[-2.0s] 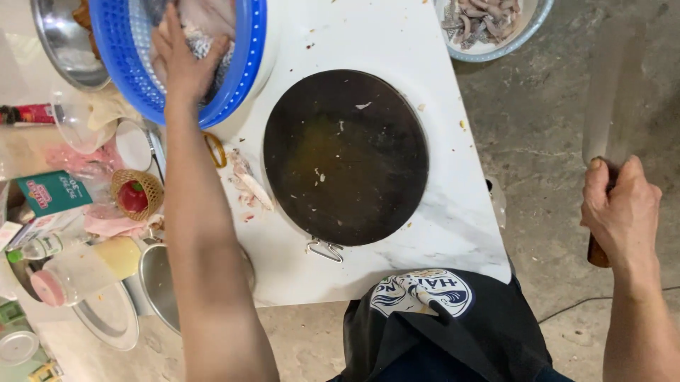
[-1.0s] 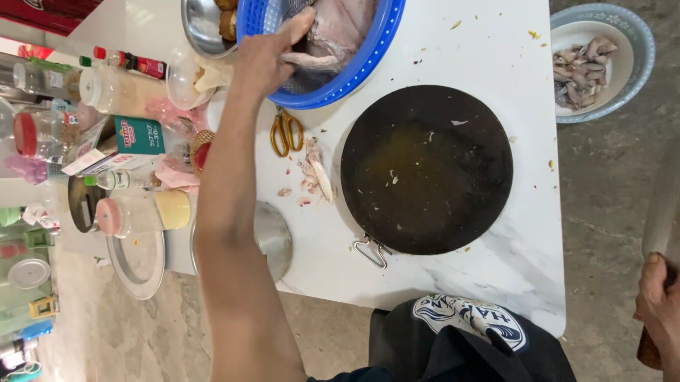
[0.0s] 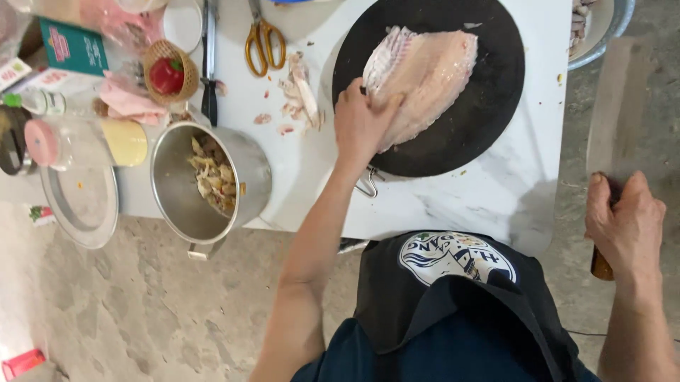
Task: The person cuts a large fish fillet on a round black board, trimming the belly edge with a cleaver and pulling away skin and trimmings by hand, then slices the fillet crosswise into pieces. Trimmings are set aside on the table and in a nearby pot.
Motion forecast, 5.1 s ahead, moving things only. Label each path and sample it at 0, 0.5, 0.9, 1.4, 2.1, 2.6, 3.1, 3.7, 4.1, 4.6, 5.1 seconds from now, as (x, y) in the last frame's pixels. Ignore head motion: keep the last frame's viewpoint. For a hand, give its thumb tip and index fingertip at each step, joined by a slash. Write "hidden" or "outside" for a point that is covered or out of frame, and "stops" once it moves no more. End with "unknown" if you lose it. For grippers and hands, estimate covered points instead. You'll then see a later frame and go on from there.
cleaver with wooden handle: (617, 146) (573, 154) (573, 159) (530, 119) (460, 111) (531, 102) (541, 97) (516, 123) stops
large pale pink fish fillet: (422, 83) (420, 73) (400, 81) (396, 80) (384, 84) (392, 79) (394, 76) (386, 81) (384, 88) stops
left hand: (399, 100)/(362, 79) (399, 66)/(394, 46) (358, 46)/(353, 37) (429, 122)/(420, 87) (402, 152)/(405, 114) (431, 127)/(430, 93) (427, 126)/(430, 93) (422, 121)/(410, 96) (415, 129)/(416, 98) (419, 137)/(425, 107) (422, 130)/(415, 98)
right hand: (596, 181)/(608, 210) (558, 183)/(569, 200) (560, 190)/(568, 209) (521, 158)/(543, 164) (449, 149)/(446, 143) (521, 130)/(531, 134) (544, 131)/(559, 134) (547, 147)/(562, 146) (548, 150)/(561, 150) (554, 152)/(569, 156) (557, 156)/(570, 157)

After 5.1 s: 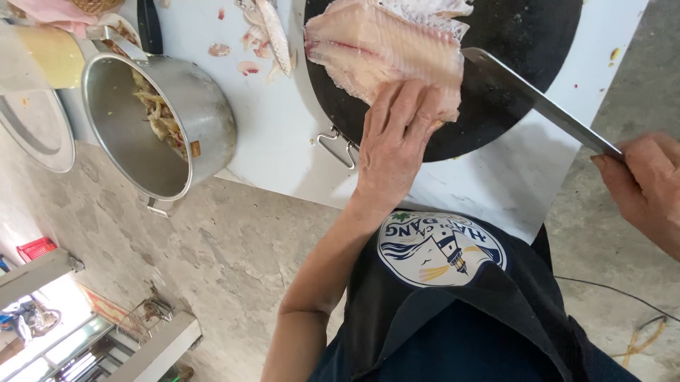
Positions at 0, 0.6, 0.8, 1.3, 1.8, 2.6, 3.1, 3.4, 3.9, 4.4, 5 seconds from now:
cleaver with wooden handle: (563, 119) (545, 135) (537, 143) (520, 128) (505, 133) (494, 115) (521, 117) (539, 105) (523, 108) (506, 100) (544, 105)
left hand: (436, 127)/(433, 88) (435, 127)/(429, 98) (435, 127)/(429, 100) (432, 124)/(430, 99) (431, 128)/(431, 108) (425, 125)/(428, 100) (424, 127)/(422, 104) (426, 128)/(426, 105) (426, 129)/(427, 105) (422, 125)/(424, 101) (426, 131)/(430, 108)
right hand: (602, 172)/(620, 178) (607, 172)/(619, 174) (603, 173)/(608, 175) (578, 156)/(579, 138) (570, 171)/(569, 154) (566, 145)/(561, 125) (601, 154)/(610, 157) (588, 142)/(610, 150) (560, 137)/(587, 137) (553, 127)/(573, 117) (585, 142)/(619, 145)

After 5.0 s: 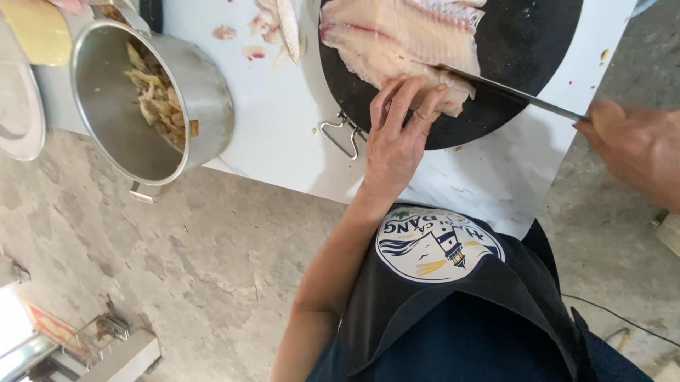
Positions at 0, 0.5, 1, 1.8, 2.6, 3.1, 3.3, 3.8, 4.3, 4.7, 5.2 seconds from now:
cleaver with wooden handle: (537, 102) (627, 113) (620, 133) (610, 124) (596, 118) (593, 113) (594, 115) (593, 89) (541, 27) (535, 57) (535, 57)
large pale pink fish fillet: (404, 42) (419, 26) (434, 17) (436, 24) (436, 37) (430, 35) (428, 36) (427, 36) (422, 49) (413, 44) (398, 54)
left hand: (434, 116)/(442, 89) (478, 85)/(473, 63) (471, 47)/(454, 44) (483, 62)/(490, 42) (474, 106)/(484, 68) (468, 98)/(461, 54) (439, 80)/(434, 45) (440, 89)/(462, 59) (426, 112)/(383, 79) (388, 90)/(370, 75) (403, 70)/(412, 61)
right hand: (575, 136)/(605, 138) (643, 163)/(656, 178) (624, 176)/(634, 199) (601, 159)/(613, 180) (597, 160)/(606, 175) (594, 159)/(603, 174) (595, 162)/(606, 177) (583, 128)/(607, 142) (509, 84)/(523, 46) (449, 95)/(466, 79) (441, 108)/(445, 102)

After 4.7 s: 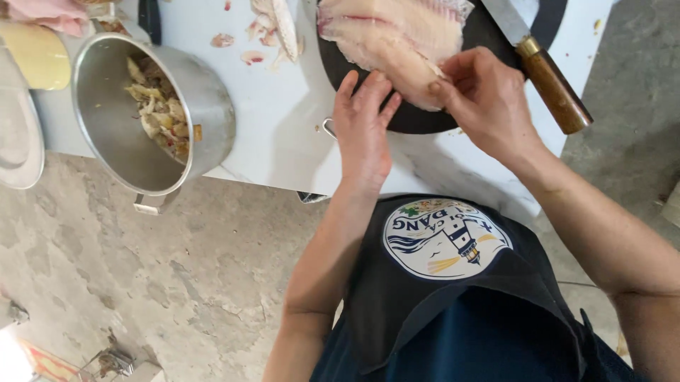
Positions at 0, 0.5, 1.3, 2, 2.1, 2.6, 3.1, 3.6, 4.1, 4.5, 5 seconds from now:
large pale pink fish fillet: (395, 38) (381, 48) (389, 63) (382, 64) (381, 65) (386, 65) (386, 67) (389, 65) stops
left hand: (374, 84)/(356, 73) (387, 64)/(396, 56) (403, 85)/(376, 62) (383, 88)/(348, 51) (388, 85)/(351, 48) (391, 87)/(352, 46) (390, 87)/(351, 49) (395, 79)/(357, 49) (399, 84)/(363, 51) stops
right hand: (434, 86)/(449, 70) (427, 97)/(430, 92) (416, 72)/(423, 71) (418, 77)/(419, 74) (413, 83)/(413, 79) (418, 95)/(417, 79) (421, 107)/(426, 89) (433, 88)/(440, 91) (408, 65)/(419, 64) (436, 80)/(429, 70) (431, 100)/(442, 89)

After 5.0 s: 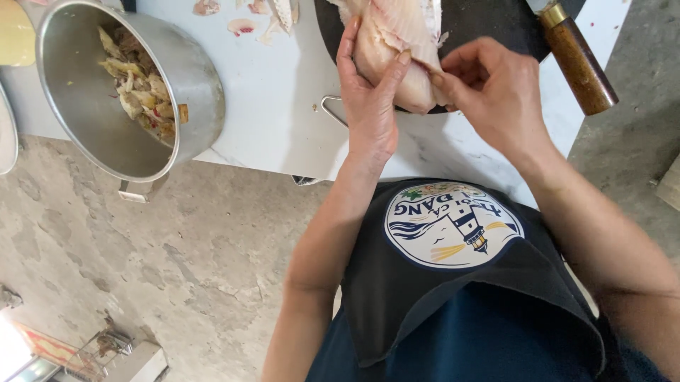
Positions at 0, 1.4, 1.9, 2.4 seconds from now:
cleaver with wooden handle: (547, 7) (570, 63) (607, 85) (540, 117)
large pale pink fish fillet: (395, 37) hidden (391, 54) hidden
right hand: (437, 76)/(449, 63) (571, 94)/(578, 124) (602, 125)/(607, 149) (562, 159)/(577, 157)

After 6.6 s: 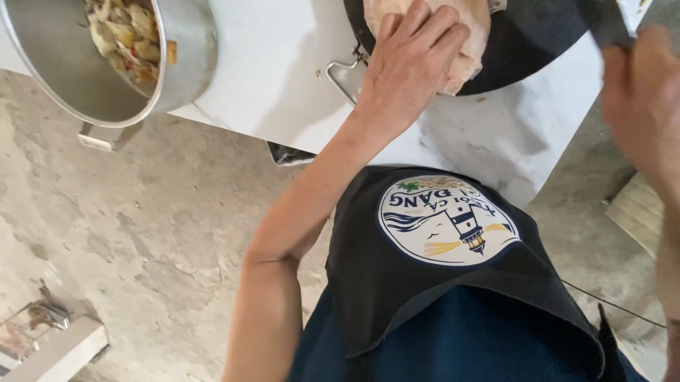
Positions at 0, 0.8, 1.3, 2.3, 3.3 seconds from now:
large pale pink fish fillet: (430, 23) (442, 13) (430, 22) (438, 25) (424, 20)
left hand: (450, 58)/(461, 36) (443, 57)/(449, 43) (418, 41)/(433, 21) (433, 60)/(418, 3) (432, 79)/(400, 33)

